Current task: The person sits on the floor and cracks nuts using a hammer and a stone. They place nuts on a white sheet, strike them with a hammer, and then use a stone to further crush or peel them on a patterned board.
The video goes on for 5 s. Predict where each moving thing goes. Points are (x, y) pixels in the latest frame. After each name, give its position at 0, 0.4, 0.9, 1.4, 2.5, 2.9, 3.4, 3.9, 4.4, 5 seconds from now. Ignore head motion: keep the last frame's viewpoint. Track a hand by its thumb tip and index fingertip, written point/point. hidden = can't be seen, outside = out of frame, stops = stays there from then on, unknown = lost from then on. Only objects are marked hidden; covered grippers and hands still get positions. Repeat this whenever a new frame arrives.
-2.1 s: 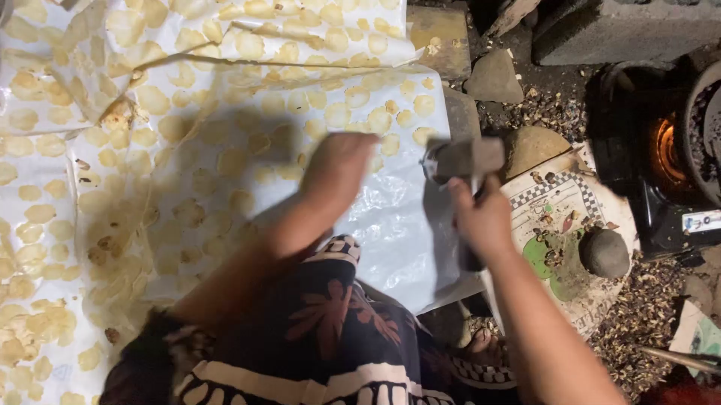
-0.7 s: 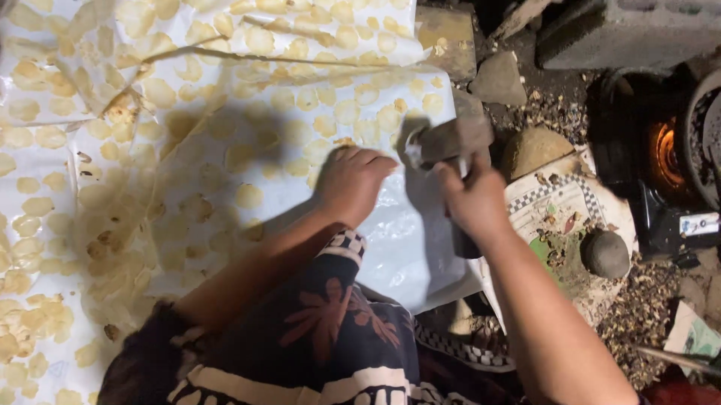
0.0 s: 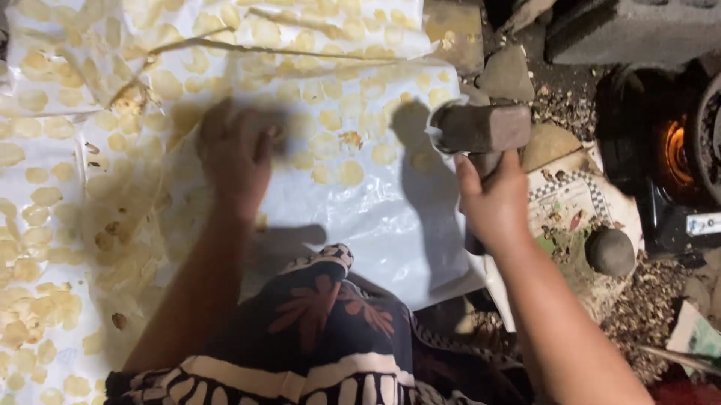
hammer with wooden handle: (481, 149) (465, 148) (425, 183) (381, 210) stops
left hand: (273, 131)/(252, 112) (320, 137)/(282, 89) (317, 141)/(291, 92) (267, 135)/(240, 70) (568, 302)/(559, 294) (585, 302)/(571, 300) (558, 302)/(549, 291) (547, 297)/(542, 287) (557, 300)/(546, 288) (570, 300)/(559, 294)
right hand: (457, 156)/(482, 157) (441, 167)/(472, 153) (415, 202)/(435, 195) (542, 219)/(515, 214) outside outside outside outside outside outside

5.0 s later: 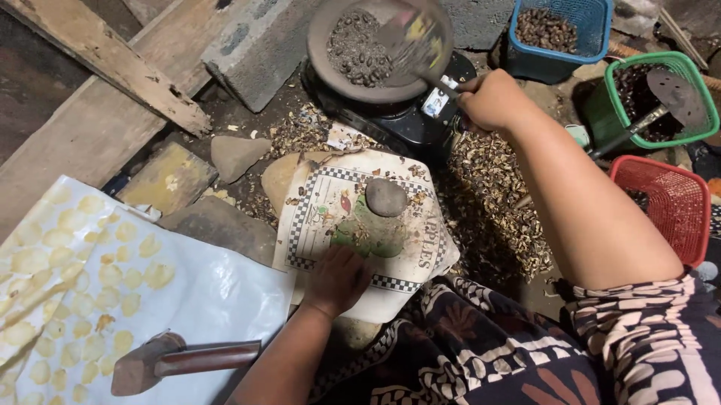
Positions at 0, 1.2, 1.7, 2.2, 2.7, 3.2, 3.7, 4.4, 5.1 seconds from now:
long-handled slotted ladle: (439, 82) (419, 72) (427, 70) (432, 85) (409, 79) (423, 65) (439, 75) (413, 82) (407, 79)
right hand: (461, 99)/(454, 95) (447, 95)/(444, 91) (456, 93)/(454, 86) (472, 104)/(467, 100) (441, 100)/(438, 96) (459, 89)/(458, 82) (482, 96)/(480, 93) (452, 98)/(445, 93) (443, 101)/(440, 95)

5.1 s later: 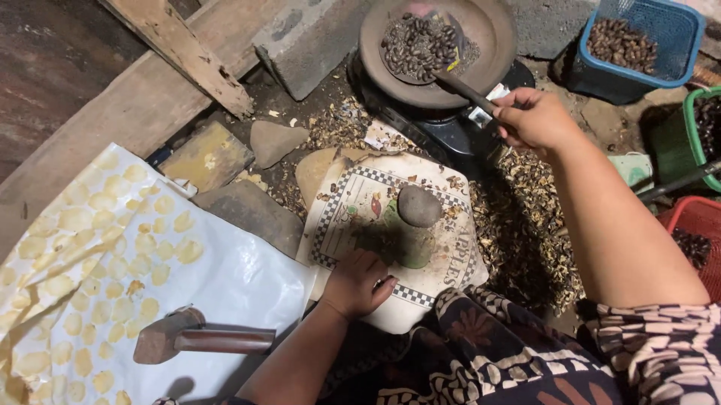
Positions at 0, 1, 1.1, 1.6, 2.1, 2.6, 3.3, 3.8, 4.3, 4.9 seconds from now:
round grey stone: (419, 206) (419, 206) (419, 206) (419, 206) (419, 206) (419, 206) (437, 207) (417, 217) (411, 223) (406, 232)
long-handled slotted ladle: (464, 89) (476, 88) (476, 89) (481, 96) (468, 110) stops
handful of nuts: hidden hidden hidden hidden hidden (418, 35) (384, 158) (359, 246) (347, 255) (342, 252)
left hand: (394, 278)/(379, 280) (395, 279)/(379, 279) (394, 277)/(380, 279) (396, 275)/(379, 278) (352, 219)/(349, 210) (334, 194)/(342, 189) (391, 245)/(392, 236) (401, 248)/(391, 232) (384, 244)/(379, 237) (385, 242)/(379, 234)
right hand: (496, 112)/(494, 105) (511, 112)/(508, 105) (515, 111)/(510, 107) (526, 115)/(517, 111) (425, 39)/(460, 35) (444, 20)/(440, 32) (424, 221)/(427, 193) (410, 231)/(411, 203) (407, 242)/(404, 212) (399, 250)/(401, 222)

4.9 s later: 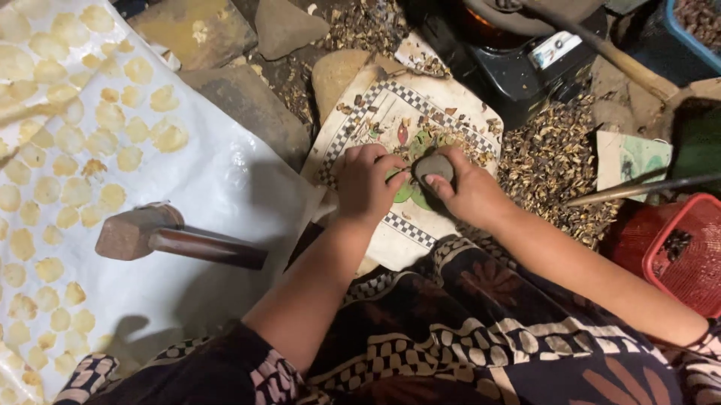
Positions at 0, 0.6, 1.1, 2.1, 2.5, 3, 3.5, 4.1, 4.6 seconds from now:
round grey stone: (434, 171) (422, 158) (399, 165) (378, 162) (394, 149) (369, 148) (404, 125) (433, 111) (433, 111)
handful of nuts: (401, 172) (374, 171) (363, 168) (349, 165) (348, 173) (348, 173) (348, 173) (367, 167) (388, 177)
left hand: (404, 177)/(400, 167) (378, 176)/(383, 164) (383, 174)/(378, 156) (360, 164)/(358, 158) (369, 173)/(358, 145) (378, 192)/(338, 145) (380, 185)/(347, 146) (377, 167)/(379, 161) (398, 187)/(395, 172)
right hand: (428, 187)/(435, 158) (420, 174)/(423, 142) (395, 179)/(393, 150) (382, 184)/(373, 153) (393, 170)/(396, 138) (370, 170)/(362, 136) (406, 143)/(391, 109) (428, 181)/(430, 172) (435, 183)/(436, 168)

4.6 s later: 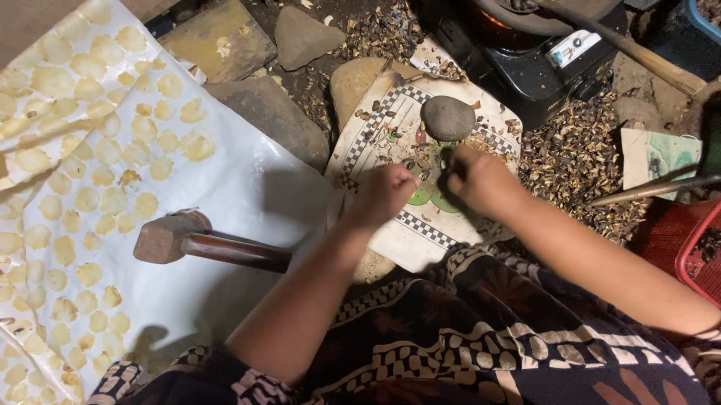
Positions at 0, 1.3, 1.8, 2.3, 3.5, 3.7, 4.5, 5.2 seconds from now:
hammer with wooden handle: (201, 243) (201, 243) (201, 243) (201, 243) (201, 243) (195, 240) (152, 114) (198, 163)
handful of nuts: (408, 180) (390, 158) (410, 192) (410, 215) outside hidden hidden hidden
left hand: (415, 190)/(412, 176) (381, 146)/(392, 149) (407, 165)/(415, 171) (420, 187)/(426, 188) (102, 230)/(121, 215) (108, 224)/(101, 216) (180, 177)/(174, 182) (115, 235)/(115, 234)
right hand: (452, 186)/(453, 171) (443, 199)/(444, 186) (444, 172)/(449, 162) (449, 174)/(453, 166) (96, 222)/(107, 210) (182, 273)/(197, 228) (122, 162)/(139, 145) (179, 190)/(206, 172)

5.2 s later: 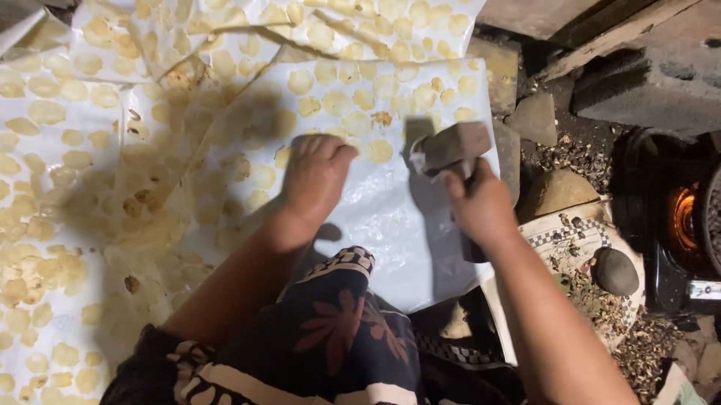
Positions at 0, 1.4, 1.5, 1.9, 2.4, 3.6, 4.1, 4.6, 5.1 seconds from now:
hammer with wooden handle: (460, 164) (411, 188) (413, 187) (410, 188) (411, 176) (351, 163) (350, 172) (366, 169) (352, 190)
left hand: (355, 160)/(358, 159) (358, 165)/(363, 139) (327, 167)/(326, 152) (318, 165)/(318, 156) (342, 173)/(339, 151) (278, 168)/(268, 135) (279, 168)/(260, 137) (282, 168)/(263, 136) (208, 250)/(227, 216)
right hand: (447, 177)/(468, 179) (408, 203)/(421, 206) (401, 204)/(426, 192) (400, 208)/(424, 205) (392, 199)/(412, 205) (344, 188)/(367, 172) (343, 196)/(366, 181) (361, 196)/(384, 184) outside/(692, 383)

